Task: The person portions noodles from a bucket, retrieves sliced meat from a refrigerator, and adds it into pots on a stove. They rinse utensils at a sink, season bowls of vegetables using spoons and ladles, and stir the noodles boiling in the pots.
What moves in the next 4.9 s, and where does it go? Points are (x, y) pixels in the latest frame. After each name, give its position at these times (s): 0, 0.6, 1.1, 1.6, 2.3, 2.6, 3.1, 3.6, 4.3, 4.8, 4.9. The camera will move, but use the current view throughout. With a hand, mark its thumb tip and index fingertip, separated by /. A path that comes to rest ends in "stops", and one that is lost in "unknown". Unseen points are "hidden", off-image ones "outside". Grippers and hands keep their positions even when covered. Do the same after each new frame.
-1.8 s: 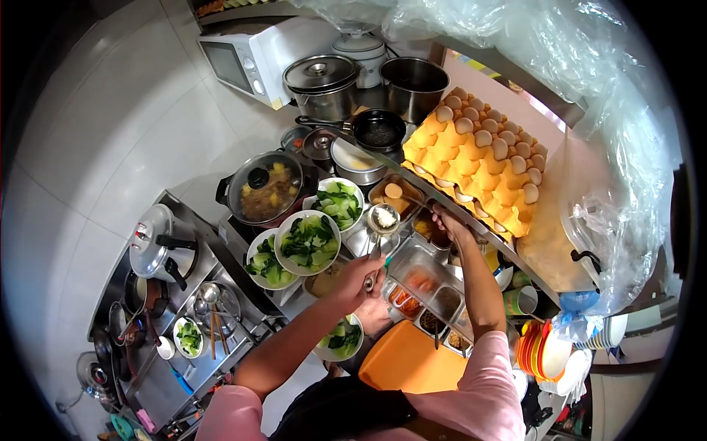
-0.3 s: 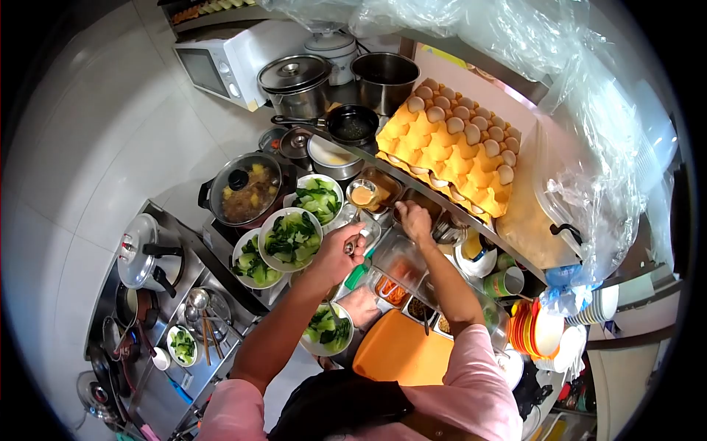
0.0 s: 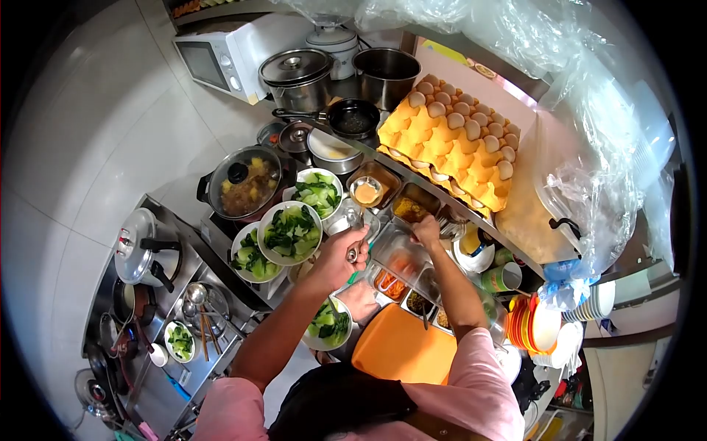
long steel ladle: (361, 214) (366, 217) (387, 222) (390, 223) (368, 231) (362, 224) (364, 224) (365, 224) (375, 219) (374, 222) (372, 225)
left hand: (362, 229)/(365, 237) (367, 236)/(371, 239) (393, 233)/(395, 239) (396, 232)/(400, 237) (381, 249)/(383, 251) (376, 246)/(379, 247) (376, 247)/(379, 246) (376, 249)/(381, 243) (378, 251)/(385, 243) (382, 246)/(388, 241) (383, 247)/(387, 246)
right hand: (413, 222)/(419, 230) (432, 221)/(431, 227) (445, 219)/(441, 222) (441, 240)/(439, 226) (429, 178)/(434, 179) (430, 170)/(434, 172) (431, 166)/(433, 169) (434, 166)/(434, 169) (440, 173)/(438, 175) (442, 173)/(442, 175) (444, 173)/(444, 175)

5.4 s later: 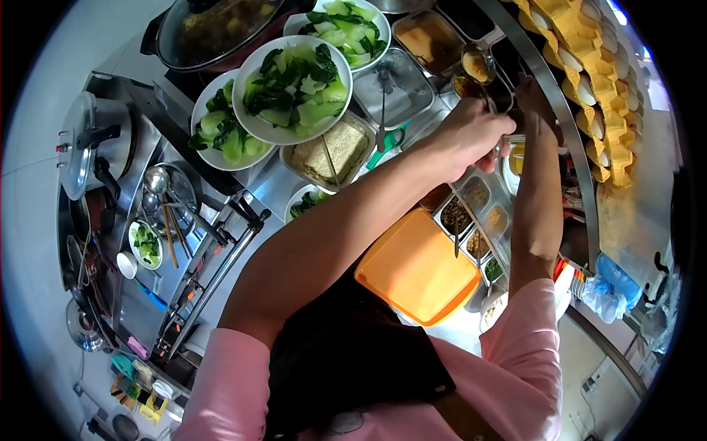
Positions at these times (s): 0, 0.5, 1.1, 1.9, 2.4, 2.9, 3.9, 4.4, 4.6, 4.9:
long steel ladle: (485, 93) (501, 73) (504, 78) (509, 103) (384, 272) (131, 380) (128, 321) (155, 337) (180, 348) (200, 360)
small metal seasoning spoon: hidden hidden hidden (492, 102) (502, 119) (412, 82) hidden hidden hidden hidden
left hand: (514, 124)/(505, 133) (530, 109)/(525, 116) (531, 116)/(526, 123) (520, 149)/(517, 149) (328, 384)/(374, 309) (156, 426)/(174, 394) (146, 355)/(151, 338) (174, 367)/(177, 351) (195, 380)/(197, 361) (210, 393)/(217, 378)
right hand: (526, 76)/(525, 78) (532, 84)/(523, 81) (513, 114)/(523, 105) (521, 67)/(517, 69) (517, 125)/(506, 113) (452, 80)/(428, 67) (249, 277)/(235, 254) (225, 336)/(216, 327) (222, 363)/(221, 354) (216, 373)/(225, 374)

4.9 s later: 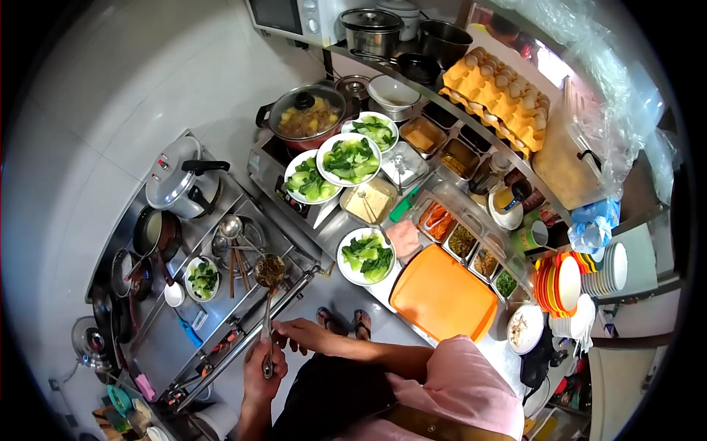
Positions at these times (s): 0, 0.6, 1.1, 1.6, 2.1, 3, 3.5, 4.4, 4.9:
long steel ladle: (268, 302) (207, 357) (139, 369) (100, 316) (105, 284) (111, 273) (113, 288) (112, 290) (119, 279)
left hand: (263, 341)/(273, 332) (212, 381)/(227, 385) (175, 404)/(178, 392) (173, 404)/(172, 397) (196, 409)/(198, 410) (184, 399)/(187, 397) (202, 409)/(205, 406) stops
right hand: (275, 325)/(277, 342) (212, 380)/(220, 385) (150, 380)/(157, 385) (103, 317)/(105, 320) (112, 285)/(113, 285) (119, 278)/(121, 275) (115, 284)/(117, 287) (113, 282)/(115, 284) (125, 281)/(129, 278)

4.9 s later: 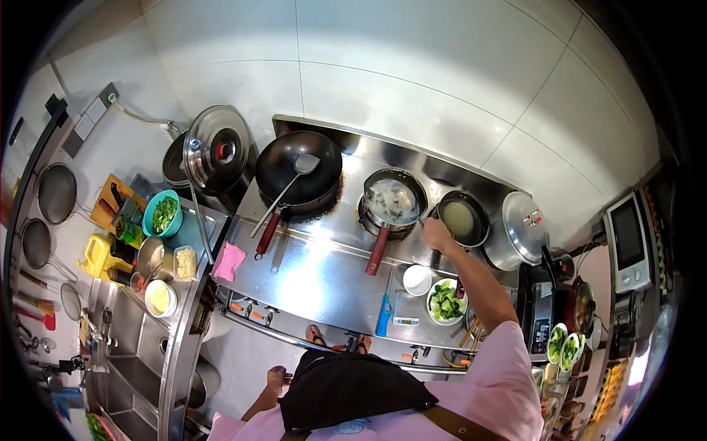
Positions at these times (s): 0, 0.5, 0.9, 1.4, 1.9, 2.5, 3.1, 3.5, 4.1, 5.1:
long steel ladle: (414, 214) (408, 222) (407, 218) (413, 213) (414, 199) (417, 205) (398, 212) (408, 213) (406, 212) (411, 201)
right hand: (424, 231)/(426, 231) (423, 221)/(416, 226) (428, 218)/(424, 222) (424, 223)/(425, 227) (427, 224)/(427, 209) (435, 222)/(437, 225) (409, 216)/(412, 219) (422, 218)/(418, 219) (427, 216)/(423, 220) (438, 216)/(437, 209)

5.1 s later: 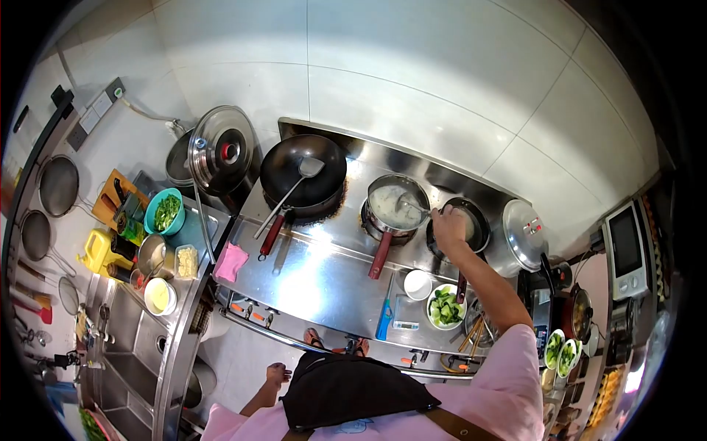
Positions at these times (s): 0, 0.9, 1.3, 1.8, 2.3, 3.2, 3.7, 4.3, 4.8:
long steel ladle: (415, 206) (421, 220) (413, 214) (416, 216) (413, 217) (411, 221) (421, 222) (429, 210) (428, 209)
left hand: (284, 364)/(286, 364) (284, 361)/(286, 361) (282, 359)/(284, 359) (283, 365)/(285, 364) (282, 361)/(284, 361) (283, 363)/(285, 363) (283, 361)/(285, 361) (287, 359)/(286, 359) (307, 341)/(304, 343)
right hand: (441, 221)/(440, 215) (430, 243)/(436, 236) (420, 233)/(421, 220) (441, 234)/(441, 228) (427, 234)/(425, 233) (434, 228)/(432, 231) (432, 230)/(434, 237) (420, 261)/(427, 251) (419, 267)/(429, 262)

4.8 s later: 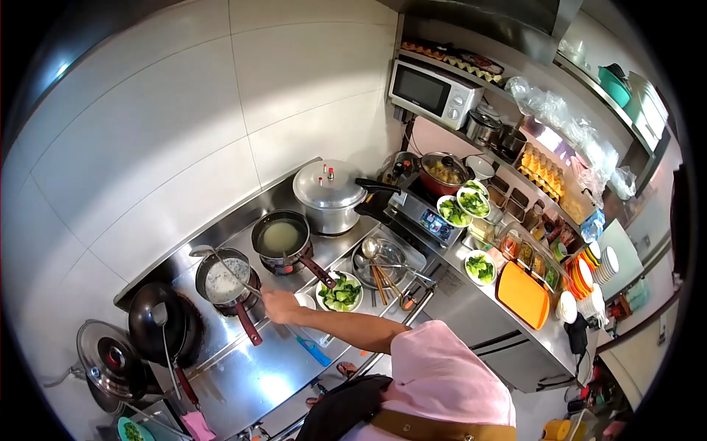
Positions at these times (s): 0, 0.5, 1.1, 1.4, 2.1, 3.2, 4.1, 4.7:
long steel ladle: (225, 268) (280, 230) (297, 232) (298, 228) (380, 266) (377, 283) stops
left hand: (295, 418)/(295, 421) (300, 434)/(303, 433) (316, 438)/(318, 436) (323, 433)/(324, 431) (310, 416)/(312, 415) (323, 438)/(325, 436) outside outside/(354, 440)
right hand: (265, 307)/(268, 297) (301, 248)/(301, 258) (313, 248)/(316, 253) (325, 247)/(327, 253) (399, 292)/(403, 302) (393, 311)/(397, 313) (425, 352)/(425, 353) (424, 351)/(423, 351)

